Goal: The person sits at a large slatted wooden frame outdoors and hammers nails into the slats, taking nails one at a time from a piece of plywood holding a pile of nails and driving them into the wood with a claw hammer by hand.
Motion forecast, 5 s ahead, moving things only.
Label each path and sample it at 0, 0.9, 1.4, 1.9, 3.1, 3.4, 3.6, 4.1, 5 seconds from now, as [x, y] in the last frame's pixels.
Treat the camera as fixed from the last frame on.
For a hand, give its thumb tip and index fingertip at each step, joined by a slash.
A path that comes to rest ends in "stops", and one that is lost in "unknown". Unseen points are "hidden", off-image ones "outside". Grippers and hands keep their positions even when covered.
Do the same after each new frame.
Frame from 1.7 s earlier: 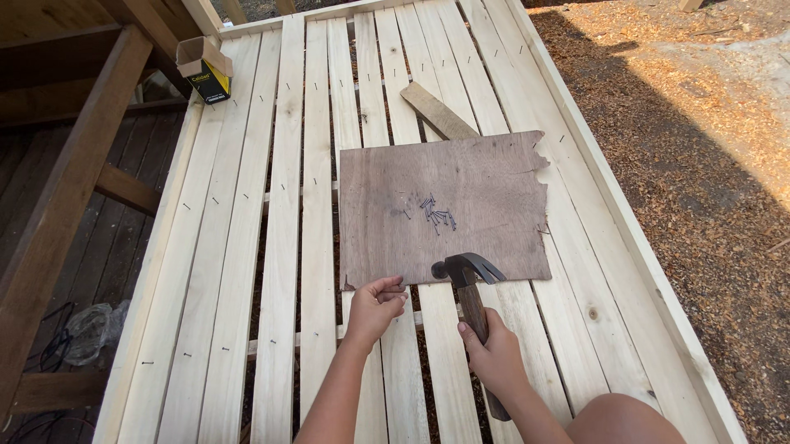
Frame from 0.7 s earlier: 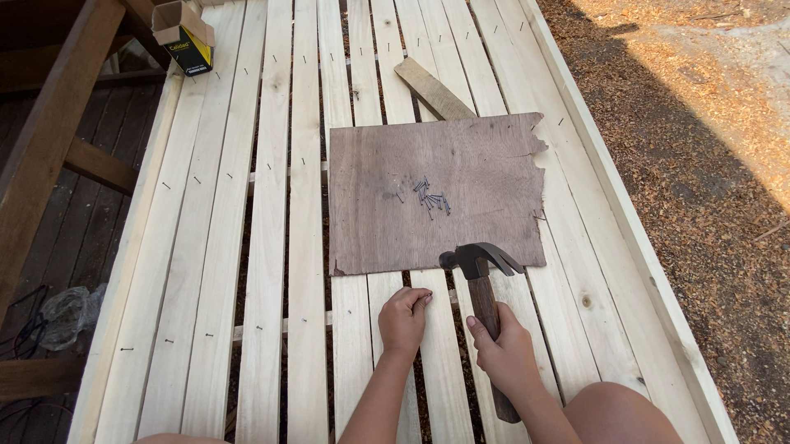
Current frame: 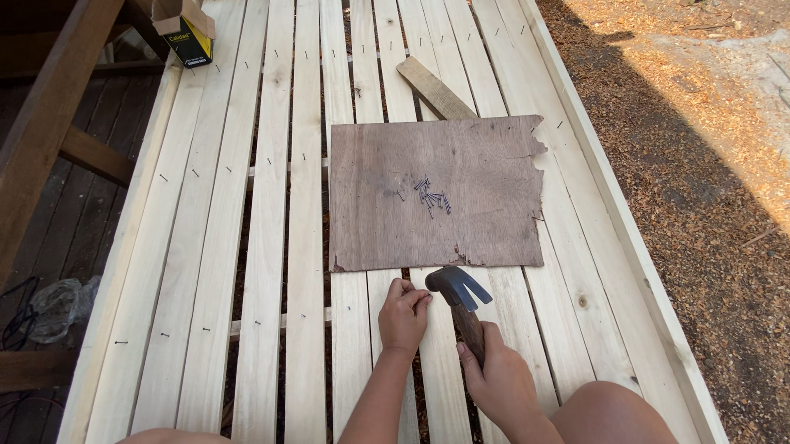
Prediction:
claw hammer with wooden handle: [469, 326] [464, 324] [467, 320] [459, 325] [504, 282] [506, 283] [517, 283] [546, 318] [521, 324]
small dark nail: hidden hidden hidden hidden hidden hidden [429, 210] [475, 288] [473, 287]
left hand: [427, 296]/[426, 295] [425, 324]/[425, 322] [425, 324]/[424, 323] [425, 323]/[424, 322] [427, 238]/[430, 232] [423, 227]/[428, 225] [428, 225]/[429, 221] [472, 290]/[468, 286] [470, 286]/[465, 286]
right hand: [462, 346]/[478, 337] [457, 342]/[471, 332] [459, 339]/[475, 327] [451, 346]/[468, 338] [489, 292]/[494, 296] [492, 291]/[496, 292] [501, 288]/[503, 299] [526, 328]/[533, 343] [507, 341]/[517, 346]

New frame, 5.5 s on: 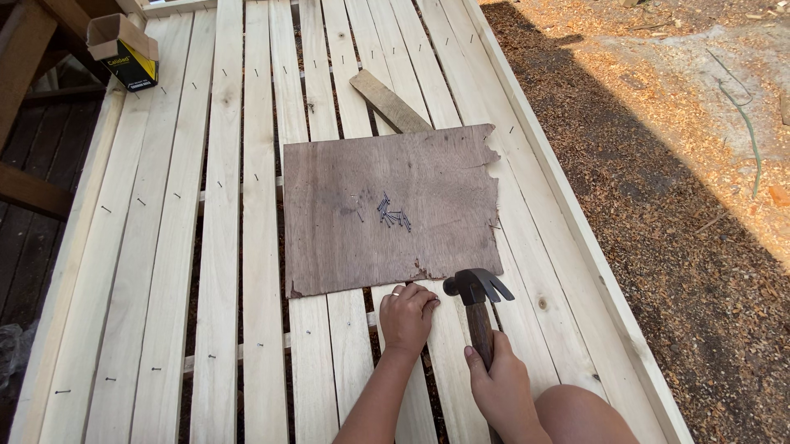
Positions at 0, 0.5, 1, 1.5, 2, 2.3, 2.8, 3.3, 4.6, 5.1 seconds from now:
claw hammer with wooden handle: [479, 326] [477, 324] [461, 326] [469, 328] [481, 323] [478, 321] [486, 316] [492, 310] [544, 343] [544, 343]
small dark nail: hidden hidden hidden hidden hidden hidden hidden hidden [442, 277] [464, 291]
left hand: [436, 302]/[433, 301] [437, 306]/[430, 295] [424, 323]/[391, 294] [419, 319]/[390, 292] [411, 319]/[391, 293] [407, 318]/[391, 292] [353, 227]/[362, 215] [399, 250]/[404, 234] [443, 282]/[440, 280] [465, 296]/[460, 290]
right hand: [469, 348]/[482, 340] [467, 343]/[482, 337] [451, 347]/[470, 337] [459, 347]/[476, 340] [468, 340]/[480, 343] [466, 334]/[483, 339] [473, 329]/[479, 339] [480, 323]/[485, 330] [531, 345]/[530, 357] [532, 345]/[530, 356]

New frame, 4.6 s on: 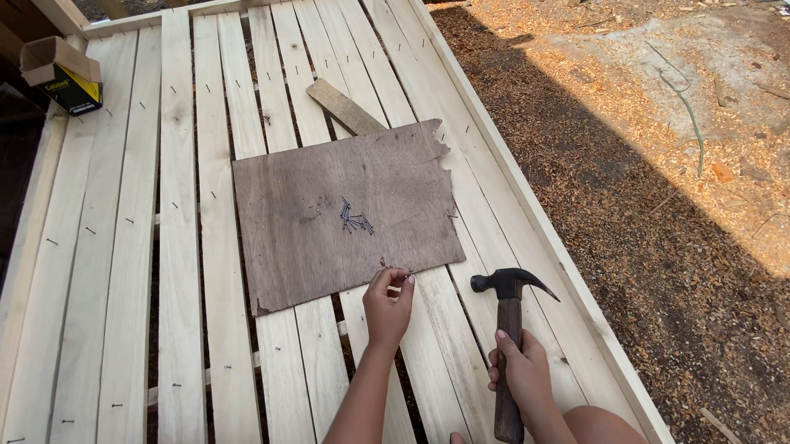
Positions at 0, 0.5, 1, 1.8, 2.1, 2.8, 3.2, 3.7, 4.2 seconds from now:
claw hammer with wooden handle: [510, 328] [509, 328] [499, 331] [493, 327] [481, 327] [480, 324] [474, 327] [478, 323] [485, 325]
small dark nail: [409, 275] [433, 287] [434, 289] stops
left hand: [410, 280]/[407, 278] [434, 291]/[429, 286] [433, 290]/[431, 288] [437, 292]/[433, 289] [437, 292]/[432, 290] [437, 294]/[434, 291] [436, 294]/[433, 291] [436, 294]/[433, 291] [423, 296]/[423, 286]
right hand: [498, 332]/[498, 343] [499, 332]/[498, 343] [488, 337]/[489, 347] [479, 342]/[485, 345] [472, 344]/[484, 337] [471, 342]/[485, 330] [465, 345]/[479, 335] [471, 341]/[483, 331] [476, 341]/[488, 339]

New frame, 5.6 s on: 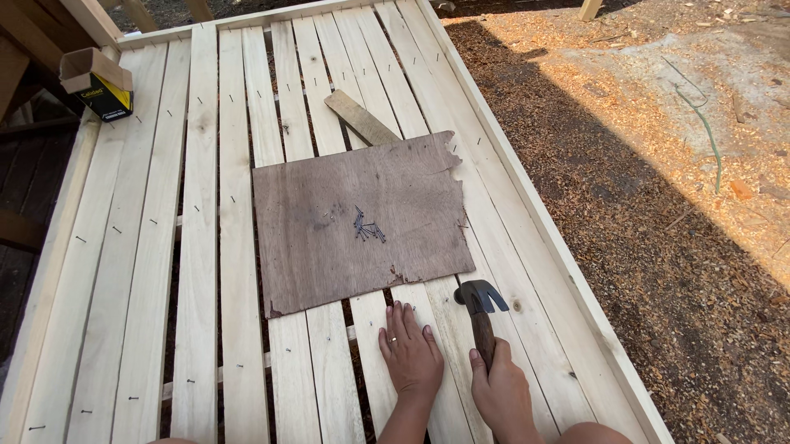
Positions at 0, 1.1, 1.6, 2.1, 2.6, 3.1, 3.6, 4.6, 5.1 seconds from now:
claw hammer with wooden handle: [483, 333] [510, 328] [511, 329] [536, 334] [550, 341] [540, 340] [525, 338] [529, 331] [522, 323]
small dark nail: hidden hidden [390, 252] [450, 256] [480, 292] stops
left hand: [425, 326]/[404, 304] [380, 244]/[382, 236] [381, 259]/[391, 255] [446, 258]/[450, 250] [479, 294]/[475, 292] [480, 292]/[478, 291] [480, 299]/[478, 295] [483, 359]/[480, 336] [482, 358]/[480, 333]
right hand: [475, 349]/[489, 343] [498, 336]/[498, 347] [498, 336]/[498, 345] [524, 336]/[522, 348] [539, 343]/[536, 356] [528, 344]/[526, 355] [511, 347]/[519, 350] [514, 346]/[528, 338] [507, 339]/[524, 327]

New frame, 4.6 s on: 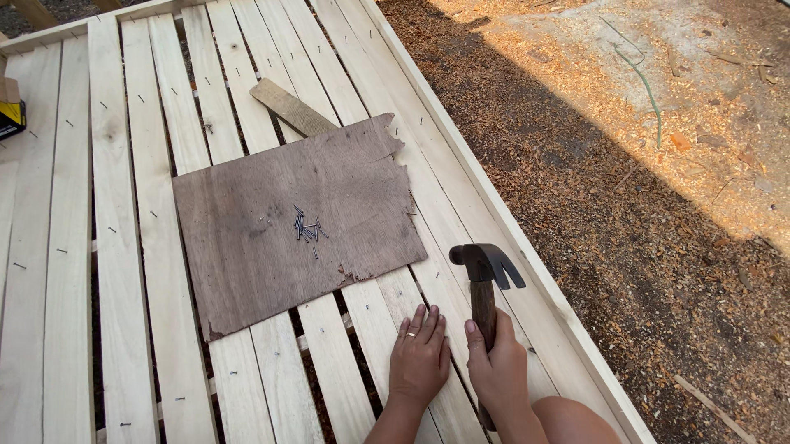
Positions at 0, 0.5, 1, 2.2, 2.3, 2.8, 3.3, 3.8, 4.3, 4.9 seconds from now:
claw hammer with wooden handle: [484, 308] [476, 301] [463, 307] [527, 304] [531, 307] [517, 313] [521, 314] [505, 303] [506, 299] [506, 306]
small dark nail: hidden hidden hidden [357, 221] [404, 229] [462, 259] stops
left hand: [445, 342]/[441, 319] [444, 340]/[441, 316] [443, 337]/[442, 315] [353, 233]/[355, 218] [400, 231]/[402, 225] [462, 261]/[461, 258] [464, 262]/[461, 261] [466, 266]/[462, 264] [465, 267]/[461, 265] [472, 324]/[470, 305]
right hand: [470, 325]/[484, 315] [463, 320]/[479, 305] [455, 323]/[469, 318] [514, 309]/[511, 317] [519, 311]/[518, 322] [506, 316]/[503, 326] [509, 317]/[507, 329] [492, 313]/[504, 310] [492, 311]/[504, 305] [493, 312]/[503, 314]

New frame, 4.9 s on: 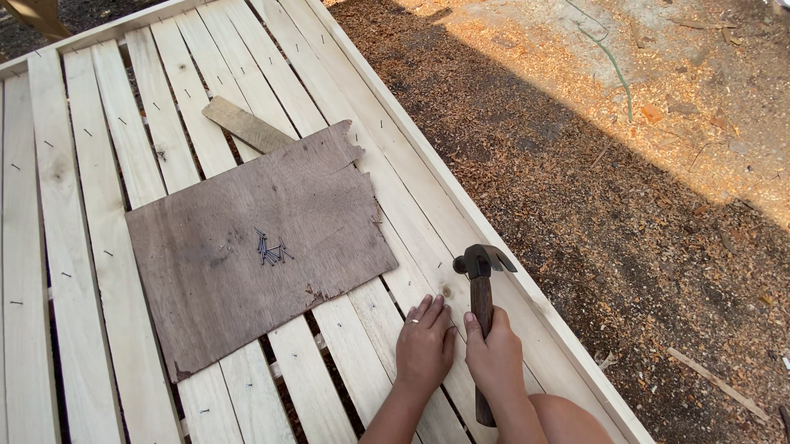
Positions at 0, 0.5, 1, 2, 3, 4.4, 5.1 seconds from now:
claw hammer with wooden handle: [481, 305] [481, 292] [464, 297] [410, 312] [537, 285] [520, 290] [513, 292]
small dark nail: hidden hidden hidden [282, 242] [456, 235] [467, 248] [464, 254]
left hand: [450, 326]/[446, 307] [457, 338]/[446, 306] [457, 336]/[447, 304] [289, 261]/[291, 247] [457, 235]/[453, 231] [465, 248]/[465, 245] [462, 253]/[462, 248]
right hand: [468, 312]/[480, 313] [464, 314]/[480, 297] [457, 312]/[474, 298] [402, 332]/[412, 314] [526, 291]/[525, 300] [507, 296]/[507, 293] [500, 302]/[503, 302]

